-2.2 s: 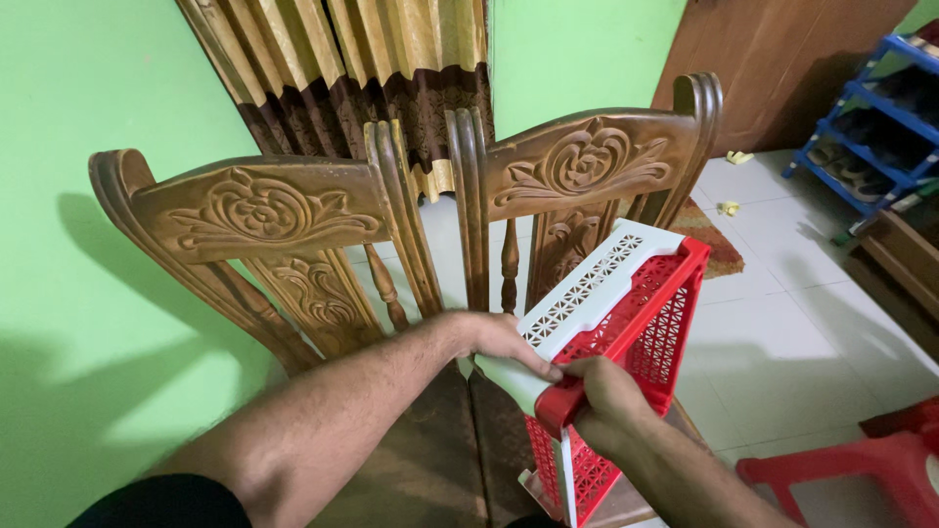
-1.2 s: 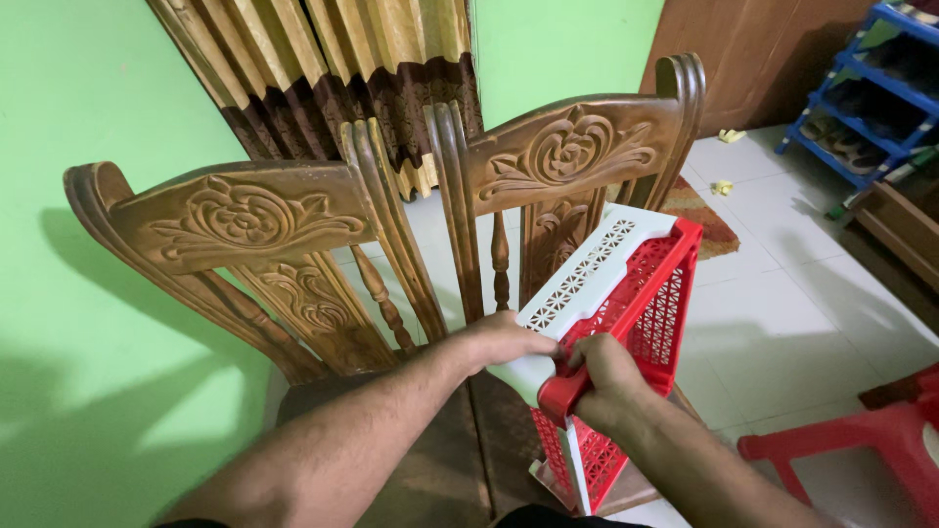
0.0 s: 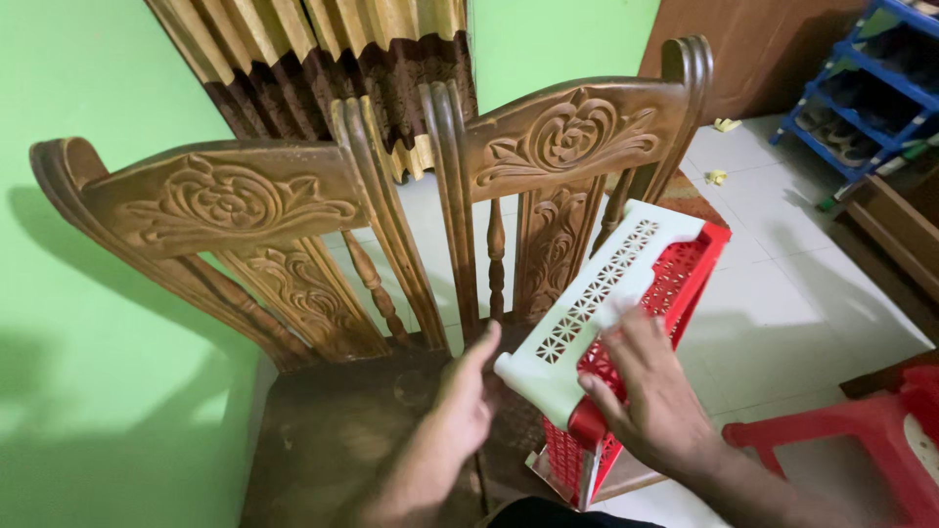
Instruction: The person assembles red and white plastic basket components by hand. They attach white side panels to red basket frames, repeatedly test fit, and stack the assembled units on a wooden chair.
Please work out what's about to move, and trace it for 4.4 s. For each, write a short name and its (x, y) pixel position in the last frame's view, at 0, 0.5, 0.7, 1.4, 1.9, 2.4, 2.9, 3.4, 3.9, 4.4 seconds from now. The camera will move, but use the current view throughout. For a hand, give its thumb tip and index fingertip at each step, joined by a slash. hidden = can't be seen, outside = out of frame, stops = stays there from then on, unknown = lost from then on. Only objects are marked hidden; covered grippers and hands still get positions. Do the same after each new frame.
red perforated plastic basket: (631, 352) (636, 348) (636, 358) (640, 374) (635, 366) (631, 360) (633, 355) (651, 349) (659, 327) (654, 335)
white perforated plastic side panel: (599, 298) (604, 286) (605, 286) (608, 293) (606, 291) (603, 287) (603, 282) (611, 281) (614, 269) (612, 272)
left hand: (495, 327)/(505, 344) (511, 325)/(525, 326) (506, 314)/(521, 317) (505, 308)/(517, 323) (503, 309)/(518, 321) (519, 324)/(522, 318) (517, 320)/(525, 312) (518, 310)/(531, 313) (513, 305)/(519, 312) (515, 311)/(526, 309)
right hand: (586, 383)/(604, 334) (564, 424)/(571, 377) (541, 418)/(559, 375) (525, 410)/(548, 373) (529, 419)/(549, 378) (538, 412)/(544, 364) (529, 406)/(545, 366) (525, 403)/(536, 351) stops

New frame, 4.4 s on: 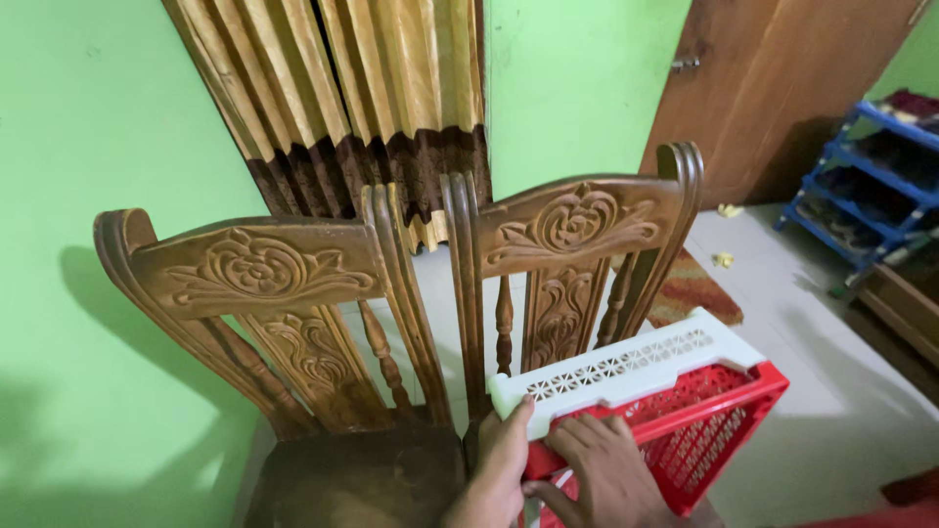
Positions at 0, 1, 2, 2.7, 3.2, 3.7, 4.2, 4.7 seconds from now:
red perforated plastic basket: (660, 437) (646, 469) (617, 478) (608, 487) (612, 487) (599, 481) (603, 488) (622, 490)
white perforated plastic side panel: (619, 370) (621, 384) (617, 381) (568, 387) (576, 396) (581, 392) (583, 391) (595, 387)
left hand: (525, 399)/(537, 399) (532, 407)/(542, 410) (518, 392)/(518, 403) (704, 408)/(640, 385) (724, 412)/(639, 384) (733, 481)/(662, 368) (699, 442)/(715, 399) (700, 446)/(724, 401)
right hand: (534, 492)/(544, 439) (531, 504)/(548, 458) (762, 401)/(737, 407) (721, 426)/(696, 434) (728, 427)/(704, 446) (730, 407)/(694, 416) (703, 368)/(693, 405) (707, 363)/(696, 395)

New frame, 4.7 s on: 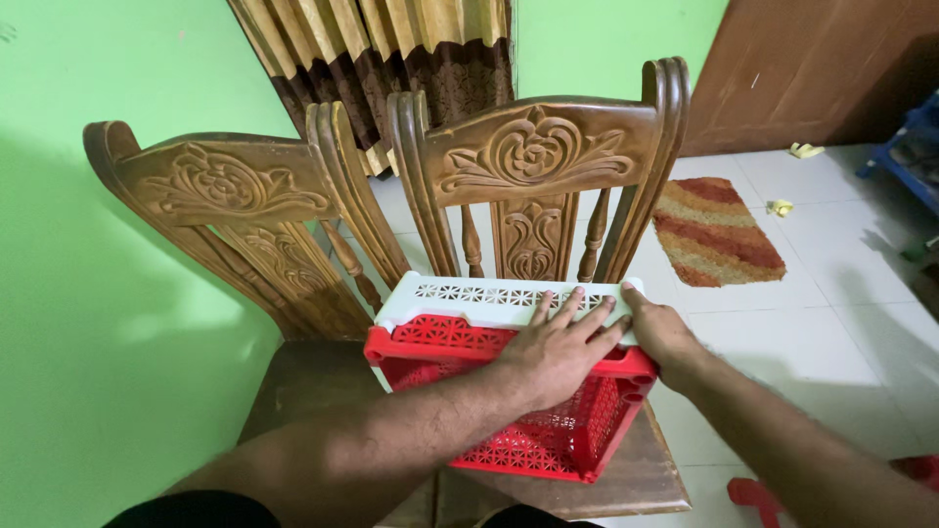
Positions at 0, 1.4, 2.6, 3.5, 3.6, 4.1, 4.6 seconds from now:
left hand: (586, 363)/(623, 322) (589, 352)/(594, 343) (587, 358)/(588, 347) (605, 359)/(606, 349) (614, 359)/(618, 348) stops
right hand: (628, 283)/(622, 316) (625, 305)/(614, 323) (621, 293)/(616, 315) (620, 283)/(617, 304) (613, 290)/(613, 306) stops

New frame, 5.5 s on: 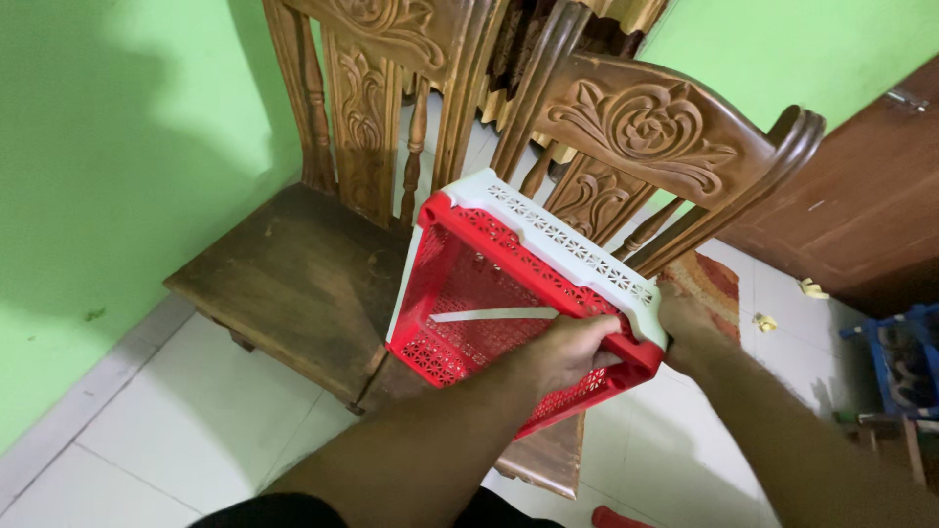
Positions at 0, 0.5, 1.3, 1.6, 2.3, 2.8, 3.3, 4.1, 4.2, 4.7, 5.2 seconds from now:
red perforated plastic basket: (509, 312) (515, 311) (508, 309) (510, 307) (514, 305) (511, 308) (516, 308) (516, 307) (519, 310) (512, 307) (550, 320)
white perforated plastic side panel: (565, 245) (574, 243) (642, 188) (704, 187) (656, 198) (582, 216) (614, 240) (700, 234) (706, 237) (625, 234) (442, 223)
left hand: (625, 323)/(634, 319) (616, 331)/(625, 321) (617, 330)/(626, 325) (617, 328)/(629, 327) (619, 328)/(626, 326) (618, 325)/(627, 321) (616, 325)/(623, 319) (621, 298)/(621, 306) (610, 299)/(608, 304) (564, 318)/(562, 310) (430, 255)/(433, 241)
right hand: (664, 286)/(644, 293) (629, 279)/(655, 315) (690, 253)/(653, 276) (693, 279)/(671, 274) (671, 297)/(654, 298) (681, 269)/(661, 298) (682, 322)/(694, 323) (802, 333)/(775, 343) (803, 345)/(773, 353) (709, 357)/(683, 359) (565, 296)/(559, 314)

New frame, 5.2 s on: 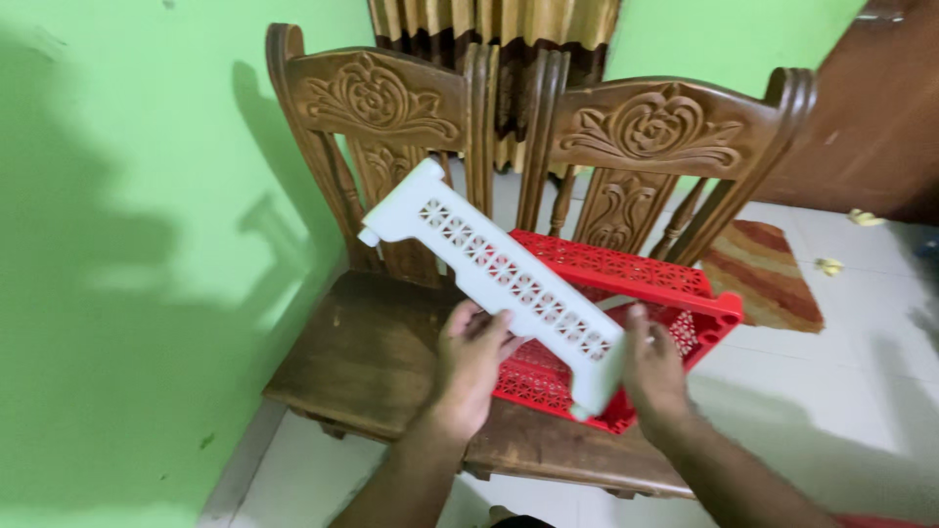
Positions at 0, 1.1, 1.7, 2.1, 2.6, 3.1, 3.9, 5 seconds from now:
red perforated plastic basket: (616, 330) (616, 330) (616, 330) (616, 330) (629, 350) (594, 340) (650, 389) (596, 370)
white perforated plastic side panel: (506, 282) (392, 368) (384, 353) (385, 345) stops
white perforated plastic side panel: hidden (477, 338) (477, 338) (477, 338) hidden hidden hidden (646, 272)
left hand: (506, 312)/(503, 299) (395, 385)/(401, 389) (401, 379)/(397, 387) (437, 321)/(432, 318) (509, 297)/(505, 229) (523, 262)/(539, 222) (473, 337)/(477, 333) (604, 259)/(596, 269)
right hand: (634, 310)/(630, 326) (450, 399)/(461, 399) (437, 380)/(446, 381) (475, 349)/(478, 347) (639, 363)/(696, 384) (707, 321)/(726, 322) outside (679, 338)/(669, 307)

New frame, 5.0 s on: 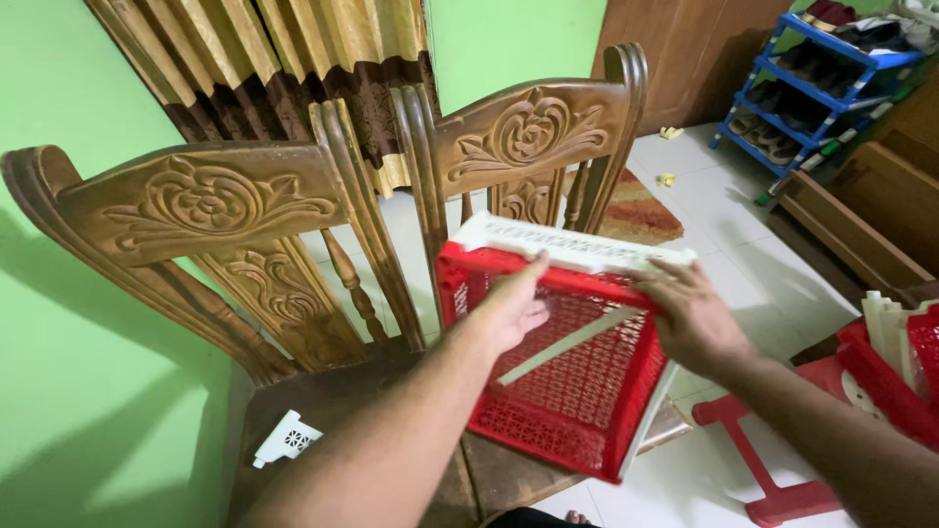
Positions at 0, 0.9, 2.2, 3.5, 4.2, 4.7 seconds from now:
red perforated plastic basket: (558, 356) (548, 349) (547, 373) (564, 380) (569, 361) (572, 365)
white perforated plastic side panel: (572, 249) (543, 260) (534, 288) (587, 306) (594, 287) (601, 286)
left hand: (543, 259)/(532, 270) (439, 263)/(403, 270) (452, 311)/(433, 309) (671, 245)/(611, 243) (652, 231)/(614, 240) (648, 229)/(613, 240)
right hand: (657, 303)/(632, 278) (635, 256)/(624, 269) (653, 266)/(642, 276) (683, 259)/(655, 285) (677, 261)/(644, 286) (676, 272)/(640, 297)

